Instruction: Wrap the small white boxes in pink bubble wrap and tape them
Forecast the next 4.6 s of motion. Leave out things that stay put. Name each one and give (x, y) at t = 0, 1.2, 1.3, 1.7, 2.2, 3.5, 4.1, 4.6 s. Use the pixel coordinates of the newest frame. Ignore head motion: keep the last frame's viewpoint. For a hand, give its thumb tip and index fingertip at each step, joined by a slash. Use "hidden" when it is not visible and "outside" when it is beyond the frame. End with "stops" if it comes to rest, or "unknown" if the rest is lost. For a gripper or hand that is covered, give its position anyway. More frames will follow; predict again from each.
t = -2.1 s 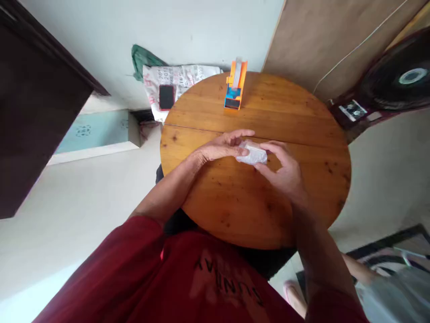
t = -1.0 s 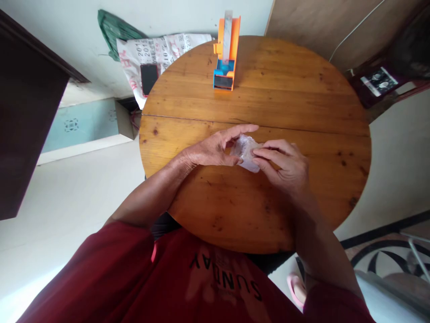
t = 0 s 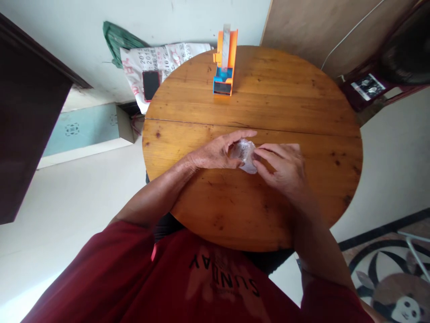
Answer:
pink bubble wrap sheet: (245, 155) (253, 156) (256, 155) (263, 151) (267, 150) (251, 157) (254, 151) (252, 147)
left hand: (243, 167)/(259, 135) (246, 174)/(262, 136) (248, 175)/(262, 136) (247, 175)/(264, 141) (247, 173)/(254, 157) (251, 160)/(258, 149) (246, 143)/(246, 128) (245, 133)/(240, 125)
right hand: (256, 159)/(252, 156) (283, 143)/(275, 147) (285, 141)/(277, 145) (299, 135)/(292, 140) (307, 129)/(305, 134) (281, 131)/(284, 139) (282, 136)/(278, 145) (280, 134)/(279, 138)

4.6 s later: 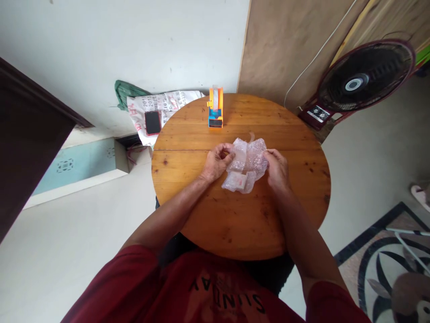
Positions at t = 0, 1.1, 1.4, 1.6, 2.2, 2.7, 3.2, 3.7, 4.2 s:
pink bubble wrap sheet: (245, 164) (245, 161) (245, 158) (246, 155) (244, 156) (246, 156) (244, 163) (242, 169) (239, 173)
left hand: (238, 154)/(233, 149) (233, 147)/(227, 153) (246, 170)/(252, 161) (249, 173)/(256, 160) (219, 160)/(220, 158) (227, 175)/(234, 163) (235, 203)/(229, 206) (248, 209)/(254, 206) (249, 209)/(256, 209)
right hand: (263, 152)/(263, 155) (258, 156)/(256, 155) (258, 154)/(253, 156) (258, 154)/(254, 158) (266, 155)/(264, 163) (267, 157)/(263, 158) (266, 160)/(262, 163) (264, 162)/(263, 162) (264, 163)/(259, 164)

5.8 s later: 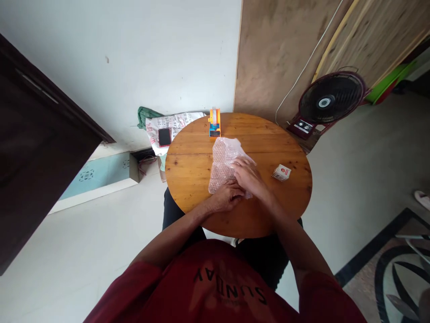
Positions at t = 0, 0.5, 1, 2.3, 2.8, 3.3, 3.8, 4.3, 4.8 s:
pink bubble wrap sheet: (228, 163) (235, 165) (235, 167) stops
left hand: (241, 198)/(245, 199) (236, 178)/(242, 171) (236, 186)/(235, 167) (233, 178)/(234, 165) (236, 174)/(234, 162) (238, 174)/(239, 166) (239, 179)/(240, 167) (238, 180)/(239, 164) (237, 179)/(238, 163)
right hand: (234, 174)/(228, 170) (239, 175)/(240, 164) (242, 174)/(244, 164) (241, 170)/(243, 160) (243, 168)/(246, 158) (244, 171)/(247, 158) (244, 171)/(246, 160) (245, 171)/(246, 159) (251, 174)/(249, 165)

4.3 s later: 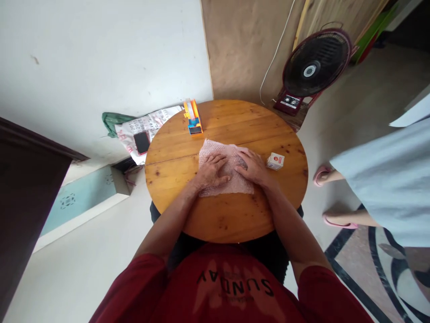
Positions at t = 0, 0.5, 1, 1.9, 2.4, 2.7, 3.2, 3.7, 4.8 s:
pink bubble wrap sheet: (226, 168) (224, 166) (224, 169) (216, 165) (219, 161) (219, 165) (216, 165) stops
small white box with red logo: (275, 161) (275, 161) (274, 162) (231, 158) (217, 164) (224, 163) (222, 164) stops
left hand: (230, 178)/(228, 160) (228, 178)/(227, 159) (227, 178)/(227, 161) (224, 175)/(227, 160) (227, 177)/(228, 161) (221, 175)/(226, 156) (213, 171)/(219, 156) (215, 174)/(220, 164) (214, 176)/(219, 161)
right hand: (235, 167)/(235, 153) (242, 171)/(238, 161) (274, 167)/(278, 151) (231, 170)/(231, 149) (216, 170)/(217, 162) (225, 166)/(223, 157) (223, 173)/(219, 158) (225, 173)/(224, 163) (231, 185)/(228, 174)

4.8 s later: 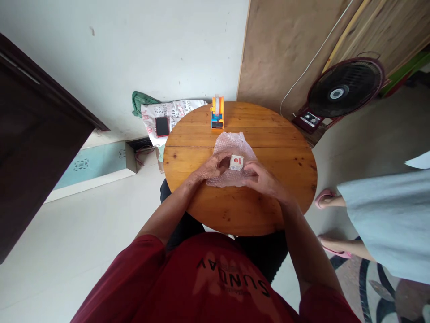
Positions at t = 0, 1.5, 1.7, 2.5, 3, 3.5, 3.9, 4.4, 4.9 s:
left hand: (228, 170)/(236, 158) (239, 164)/(231, 165) (239, 166)/(231, 167) (237, 169)/(230, 167) (207, 167)/(203, 163) (219, 168)/(217, 166) (218, 167)/(217, 163) (232, 163)/(228, 160) (235, 174)/(240, 174)
right hand: (243, 181)/(242, 171) (244, 161)/(242, 165) (244, 164)/(242, 167) (244, 170)/(241, 173) (236, 177)/(232, 173) (235, 176)/(230, 168) (234, 177)/(231, 172) (234, 177)/(232, 170) (241, 178)/(233, 164)

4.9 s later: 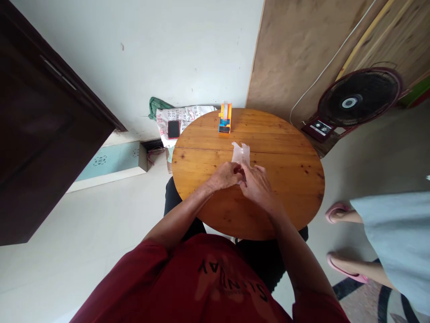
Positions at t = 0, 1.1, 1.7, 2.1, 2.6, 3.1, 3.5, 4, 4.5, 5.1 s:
pink bubble wrap sheet: (241, 158) (245, 165) (246, 169) (245, 168) (247, 168) (246, 167) (245, 165) (246, 165) (242, 161) (240, 162)
left hand: (239, 176)/(243, 177) (240, 176)/(241, 177) (240, 175)/(239, 177) (241, 175)/(239, 177) (241, 175)/(239, 177) (241, 175)/(239, 176) (241, 175)/(239, 176) (242, 175)/(240, 176) (242, 176)/(241, 177) (236, 179)/(240, 165)
right hand: (243, 181)/(237, 167) (253, 175)/(252, 178) (258, 173)/(259, 173) (255, 167)/(253, 172) (259, 171)/(256, 174) (251, 176)/(252, 178) (251, 173)/(253, 176) (250, 169)/(252, 171) (245, 166)/(245, 167) (247, 173)/(241, 162)

